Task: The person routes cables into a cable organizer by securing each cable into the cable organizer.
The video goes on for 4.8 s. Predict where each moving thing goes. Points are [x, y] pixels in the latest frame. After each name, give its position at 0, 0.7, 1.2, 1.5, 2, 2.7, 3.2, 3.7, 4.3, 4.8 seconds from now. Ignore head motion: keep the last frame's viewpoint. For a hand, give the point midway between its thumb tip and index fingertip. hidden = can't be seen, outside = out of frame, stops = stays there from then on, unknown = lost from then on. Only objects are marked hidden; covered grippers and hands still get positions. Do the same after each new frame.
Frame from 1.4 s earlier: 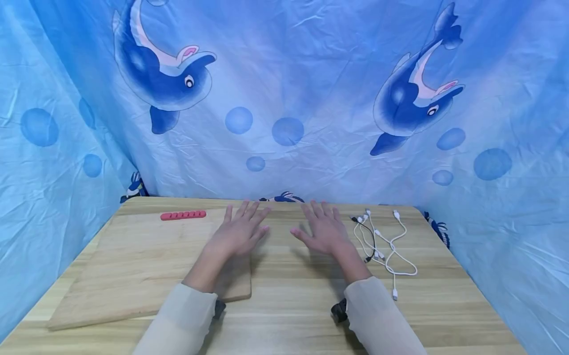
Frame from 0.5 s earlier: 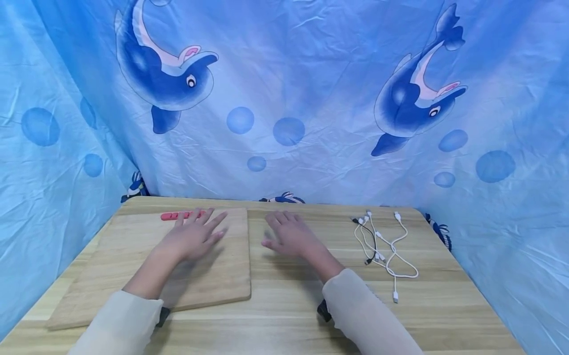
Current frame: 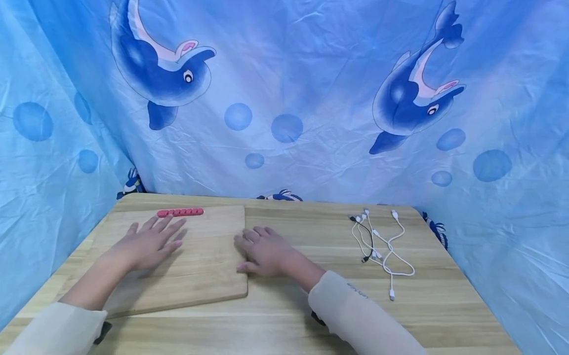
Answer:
wooden board with red cable organizer: [158, 258] [158, 258] [159, 257] [159, 257] [160, 257] [159, 255] [159, 254] [165, 255] [186, 255] [201, 254]
left hand: [177, 233] [135, 247] [134, 251] [136, 251] [137, 251] [137, 249] [137, 248] [144, 249] [165, 249] [178, 248]
right hand: [229, 253] [213, 281] [210, 284] [211, 283] [210, 283] [210, 282] [210, 281] [215, 282] [235, 283] [247, 282]

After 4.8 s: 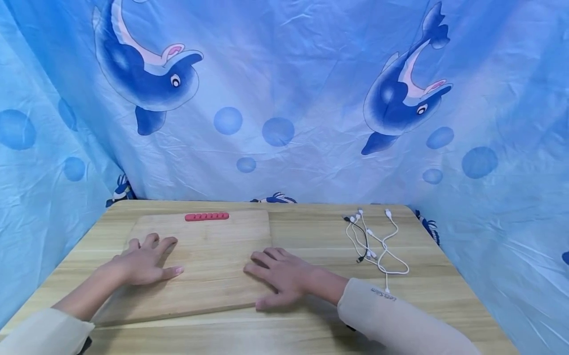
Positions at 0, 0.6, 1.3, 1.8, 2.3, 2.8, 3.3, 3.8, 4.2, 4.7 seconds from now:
wooden board with red cable organizer: [194, 261] [211, 258] [231, 254] [240, 253] [250, 250] [257, 251] [264, 255] [270, 260] stops
left hand: [170, 255] [187, 254] [207, 252] [216, 250] [227, 250] [233, 251] [239, 254] [245, 260] stops
right hand: [243, 288] [257, 285] [276, 283] [285, 281] [295, 280] [302, 282] [310, 287] [317, 294] [319, 297] [322, 282]

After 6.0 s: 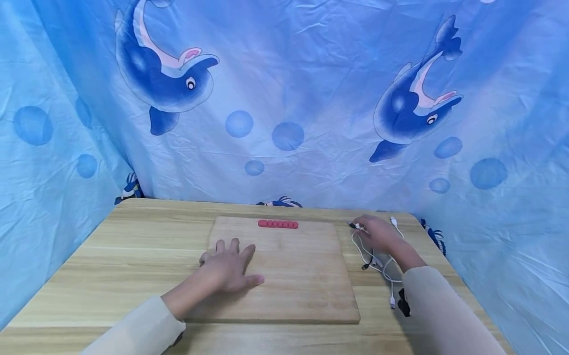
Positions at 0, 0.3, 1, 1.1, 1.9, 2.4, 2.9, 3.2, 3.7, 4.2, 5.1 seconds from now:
short black USB cable: [372, 249] [372, 249] [368, 245] [369, 245] [374, 235] [379, 226] [380, 213] [375, 213] [361, 213] [340, 234] [288, 250]
left hand: [253, 264] [253, 264] [252, 265] [253, 265] [252, 264] [252, 264] [252, 264] [252, 264] [252, 265] [262, 260] [290, 241]
right hand: [351, 229] [355, 229] [354, 230] [355, 228] [360, 219] [366, 212] [367, 199] [360, 198] [342, 201] [320, 206] [293, 208]

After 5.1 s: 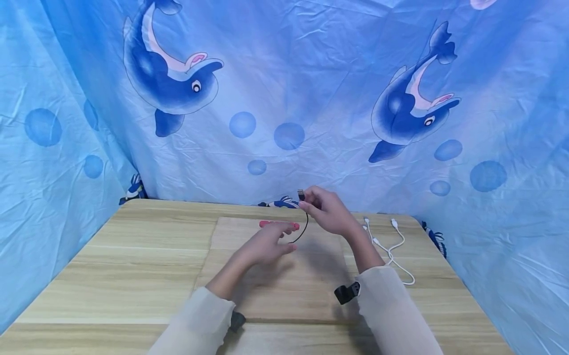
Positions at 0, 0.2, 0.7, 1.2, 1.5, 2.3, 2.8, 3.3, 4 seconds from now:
short black USB cable: [308, 221] [305, 220] [303, 222] [303, 222] [301, 224] [299, 232] [297, 238] stops
left hand: [294, 237] [295, 238] [296, 239] [296, 242] [293, 245] [293, 253] [292, 257] stops
right hand: [296, 206] [294, 204] [294, 198] [296, 197] [296, 198] [296, 213] [292, 219] stops

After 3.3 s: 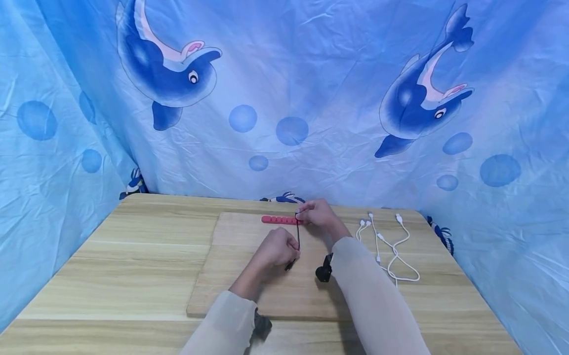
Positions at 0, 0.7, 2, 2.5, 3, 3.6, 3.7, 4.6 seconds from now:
right hand: [293, 216] [292, 216] [294, 215] [318, 212] [343, 214] [365, 221] [366, 222] [368, 215]

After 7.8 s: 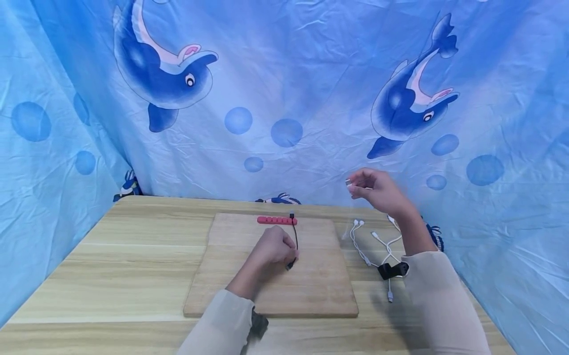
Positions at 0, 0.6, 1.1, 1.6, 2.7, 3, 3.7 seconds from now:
short white USB cable: [351, 210] [321, 218] [307, 216] [300, 217] [288, 233] [288, 236] [287, 239]
left hand: [292, 257] [301, 238] [301, 235] [294, 232] [282, 246] [282, 248] [281, 251]
right hand: [345, 186] [316, 193] [303, 191] [299, 186] [284, 208] [284, 213] [283, 215]

